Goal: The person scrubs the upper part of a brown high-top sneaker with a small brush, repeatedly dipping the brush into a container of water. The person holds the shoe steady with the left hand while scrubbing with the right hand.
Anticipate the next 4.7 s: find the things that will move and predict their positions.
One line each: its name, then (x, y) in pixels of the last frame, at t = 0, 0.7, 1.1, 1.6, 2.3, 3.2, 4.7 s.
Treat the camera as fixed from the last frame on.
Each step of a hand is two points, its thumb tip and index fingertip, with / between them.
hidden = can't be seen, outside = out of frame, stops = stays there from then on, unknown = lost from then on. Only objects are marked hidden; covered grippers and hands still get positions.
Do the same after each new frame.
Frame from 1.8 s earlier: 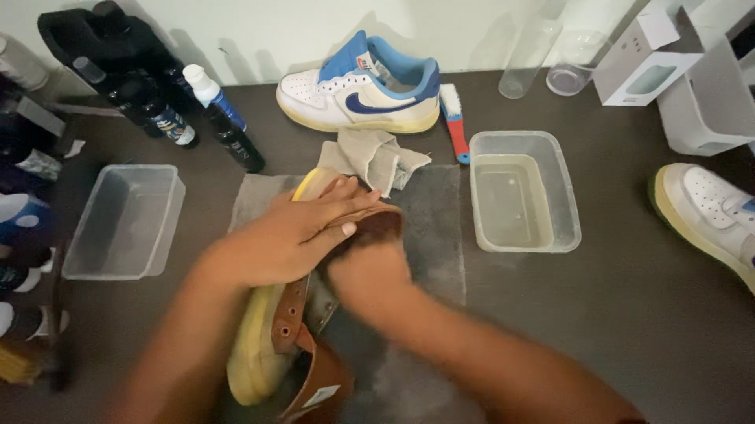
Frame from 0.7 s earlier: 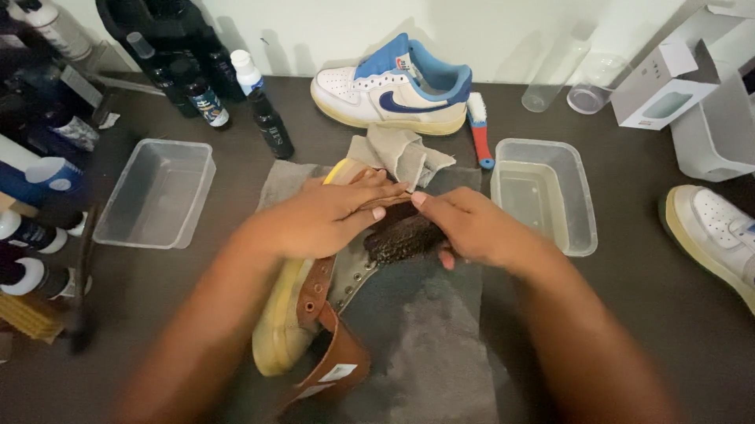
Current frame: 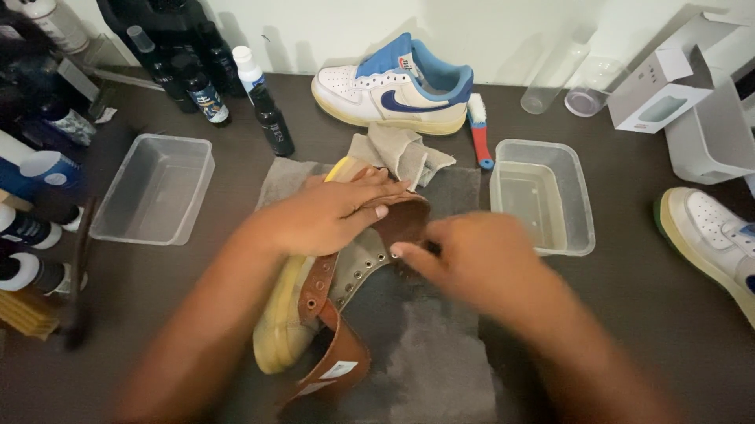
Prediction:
wooden shoe brush: (415, 261) (390, 314) (405, 243) (426, 224) (396, 237) (374, 251) (364, 248)
left hand: (384, 203)/(411, 190) (380, 207)/(408, 186) (382, 204)/(403, 186) (386, 209)/(409, 190) (388, 209)/(411, 200) (394, 208)/(419, 190) (402, 209)/(424, 188)
right hand: (400, 248)/(440, 258) (415, 328)/(377, 298) (416, 271)/(423, 238) (427, 255)/(421, 224) (390, 245)/(403, 231) (377, 273)/(367, 238) (351, 250)/(360, 250)

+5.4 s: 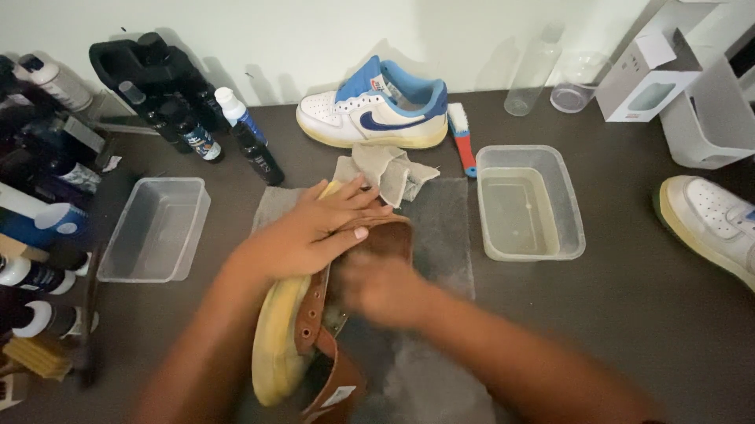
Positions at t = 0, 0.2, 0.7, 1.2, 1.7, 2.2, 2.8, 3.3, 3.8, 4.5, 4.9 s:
brown high-top sneaker: (319, 294) (319, 295) (319, 293) (316, 295) (322, 294) (325, 292) (326, 292) (331, 294) (334, 294) stops
wooden shoe brush: (342, 280) (348, 268) (342, 282) (338, 297) (341, 297) (352, 283) (343, 304) (361, 288) (369, 278) (366, 294) (377, 286)
left hand: (367, 231)/(389, 219) (365, 229)/(388, 216) (368, 231)/(389, 215) (366, 235)/(390, 223) (374, 237)/(396, 223) (375, 237)/(404, 218) (382, 241)/(396, 222) (388, 243)/(395, 222) (385, 249)/(394, 220) (388, 266)/(396, 215) (389, 262)/(397, 217)
right hand: (343, 300)/(350, 294) (338, 276)/(340, 260) (344, 298)/(348, 292) (342, 321)/(352, 318) (344, 311)/(355, 312) (361, 286)/(370, 290) (350, 317)/(360, 320) (362, 301)/(373, 300) (370, 290)/(377, 290) (379, 310)/(383, 313) (380, 297)/(379, 283)

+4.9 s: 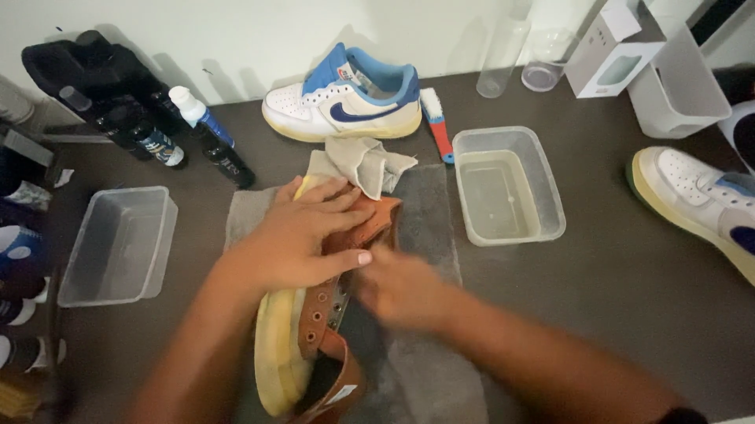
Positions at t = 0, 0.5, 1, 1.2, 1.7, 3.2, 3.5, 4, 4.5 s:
wooden shoe brush: (357, 280) (367, 271) (349, 301) (351, 294) (353, 287) (351, 275) (378, 250) (535, 202) (537, 202)
left hand: (366, 256)/(371, 208) (365, 255)/(371, 214) (366, 258)/(370, 214) (363, 257)/(370, 206) (364, 253)/(371, 208) (365, 276)/(356, 204) (363, 269)/(353, 206) (356, 256)/(354, 209) (358, 260)/(356, 209)
right hand: (362, 291)/(359, 277) (368, 278)/(381, 283) (357, 314)/(365, 315) (339, 337)/(356, 349) (351, 324)/(368, 333) (341, 290)/(359, 268) (370, 277)/(383, 256) (577, 231)/(564, 191) (563, 222)/(568, 198)

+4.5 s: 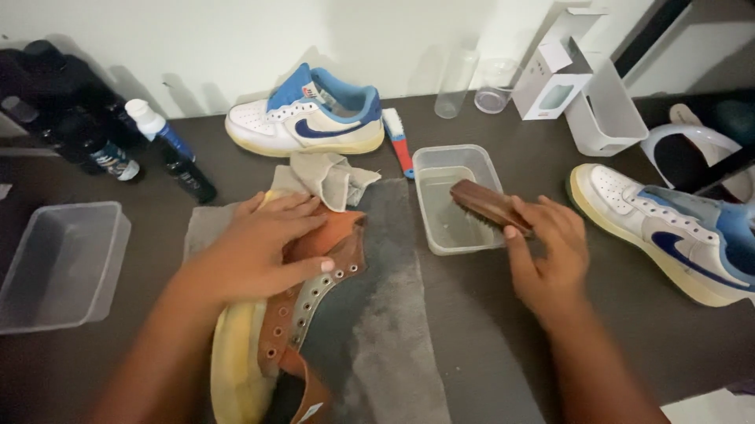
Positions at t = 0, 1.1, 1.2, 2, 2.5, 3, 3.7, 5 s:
wooden shoe brush: (491, 208) (475, 213) (474, 213) (472, 210) (462, 205) (488, 204) (494, 212) (490, 212)
right hand: (513, 226)/(516, 204) (492, 229)/(496, 196) (493, 230)/(496, 196) (486, 230)/(487, 203) (476, 225)/(477, 205) (513, 224)/(514, 198) (526, 231)/(525, 207) (514, 239)/(518, 218)

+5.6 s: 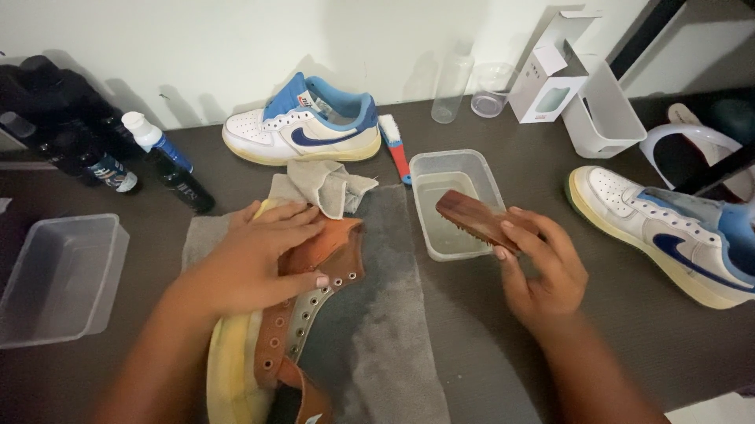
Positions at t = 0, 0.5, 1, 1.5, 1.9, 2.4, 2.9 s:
wooden shoe brush: (477, 220) (477, 219) (485, 216) (484, 213) (489, 211) (482, 213) (480, 210)
right hand: (500, 243)/(503, 223) (500, 243)/(503, 225) (510, 245)/(516, 226) (507, 238)/(515, 222) (514, 235)/(521, 218) (501, 234)/(512, 219) (503, 233)/(514, 217)

